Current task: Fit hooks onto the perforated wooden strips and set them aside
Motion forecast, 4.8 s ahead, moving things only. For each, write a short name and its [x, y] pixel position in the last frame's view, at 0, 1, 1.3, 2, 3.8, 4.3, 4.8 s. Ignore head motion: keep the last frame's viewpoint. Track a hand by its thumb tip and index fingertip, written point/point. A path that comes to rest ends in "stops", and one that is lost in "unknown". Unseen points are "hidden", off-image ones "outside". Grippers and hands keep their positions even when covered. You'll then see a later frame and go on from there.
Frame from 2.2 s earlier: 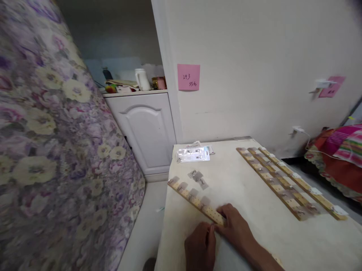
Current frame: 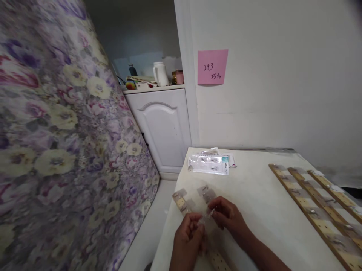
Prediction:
clear adhesive hook: [208, 216] [208, 221] [205, 240] [224, 270] outside stops
left hand: [205, 222]/[202, 221] [202, 229]/[200, 230] [201, 234]/[199, 240] [225, 270]/[216, 260] unknown
right hand: [211, 212]/[211, 210] [206, 231]/[211, 230] [215, 252]/[212, 249] [234, 262]/[236, 259] [233, 260]/[236, 264] stops

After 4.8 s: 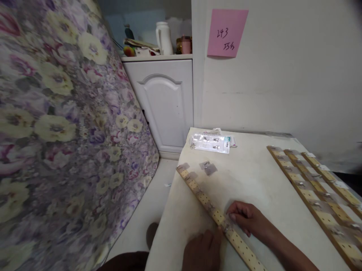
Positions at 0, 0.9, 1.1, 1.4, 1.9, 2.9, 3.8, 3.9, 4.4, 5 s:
clear adhesive hook: [210, 169] [210, 169] [210, 169] [210, 169] [210, 169] [215, 177] [240, 244] [245, 252] [260, 253] [250, 247]
left hand: [214, 242]/[220, 230] [214, 246]/[220, 230] [215, 243]/[220, 229] [214, 242]/[221, 231] [209, 239]/[215, 233] [210, 232]/[216, 233] [234, 257]/[233, 254] [238, 262]/[236, 259] [229, 249]/[227, 251] [225, 265]/[239, 252]
right hand: [229, 215]/[232, 219] [227, 223]/[230, 221] [227, 223]/[229, 218] [226, 223]/[227, 214] [233, 204]/[235, 207] [217, 177]/[219, 181] [253, 241]/[251, 233] [254, 244]/[249, 235] [262, 240]/[257, 239] [251, 234]/[250, 234]

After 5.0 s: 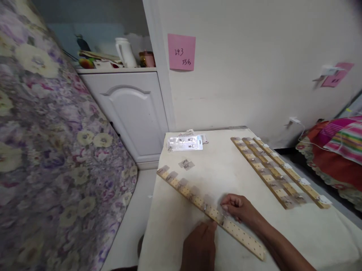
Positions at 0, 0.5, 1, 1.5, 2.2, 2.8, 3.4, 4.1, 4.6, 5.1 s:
left hand: [208, 238]/[217, 224] [208, 239]/[218, 223] [213, 236]/[219, 223] [213, 236]/[219, 223] [213, 235]/[219, 224] [213, 235]/[219, 223] [214, 233]/[219, 224] [207, 236]/[215, 234] unknown
right hand: [223, 206]/[224, 208] [223, 207]/[224, 209] [224, 207]/[224, 210] [224, 208]/[224, 210] [223, 211]/[224, 211] [223, 218]/[224, 210] [223, 218]/[222, 209] [211, 179]/[213, 180] [192, 168]/[190, 162] [196, 169]/[199, 169]

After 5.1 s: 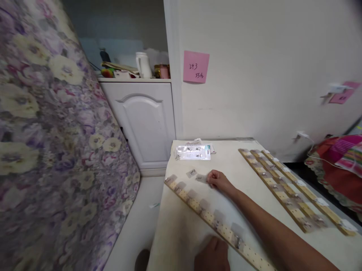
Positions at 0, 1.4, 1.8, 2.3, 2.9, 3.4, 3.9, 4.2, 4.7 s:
clear adhesive hook: [202, 178] [279, 266] [271, 263] stops
left hand: [219, 255]/[228, 253] outside outside outside [256, 270]/[258, 270] outside/[263, 264] stops
right hand: [207, 180]/[210, 180] [268, 244]/[269, 250] [263, 244]/[264, 249] [263, 246]/[264, 249] [263, 245]/[264, 248] [263, 243]/[263, 246] [263, 243]/[262, 245] [263, 243]/[262, 245] [261, 250]/[261, 245]

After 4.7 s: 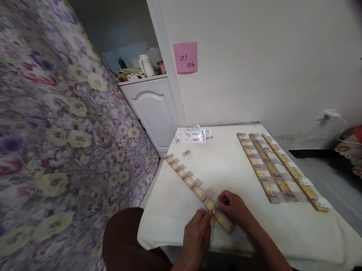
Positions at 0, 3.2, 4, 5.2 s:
clear adhesive hook: [187, 153] [218, 201] [229, 221] [229, 221]
left hand: [207, 221]/[215, 214] [211, 215]/[210, 209] [224, 222]/[223, 226] [220, 237]/[228, 224]
right hand: [219, 206]/[220, 204] [227, 197]/[229, 202] [232, 224]/[232, 218] [230, 216]/[227, 213]

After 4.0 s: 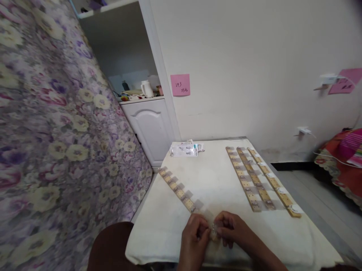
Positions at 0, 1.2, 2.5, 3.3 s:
left hand: [209, 230]/[208, 234] [206, 246]/[213, 233] [206, 247]/[215, 237] [203, 245]/[214, 240]

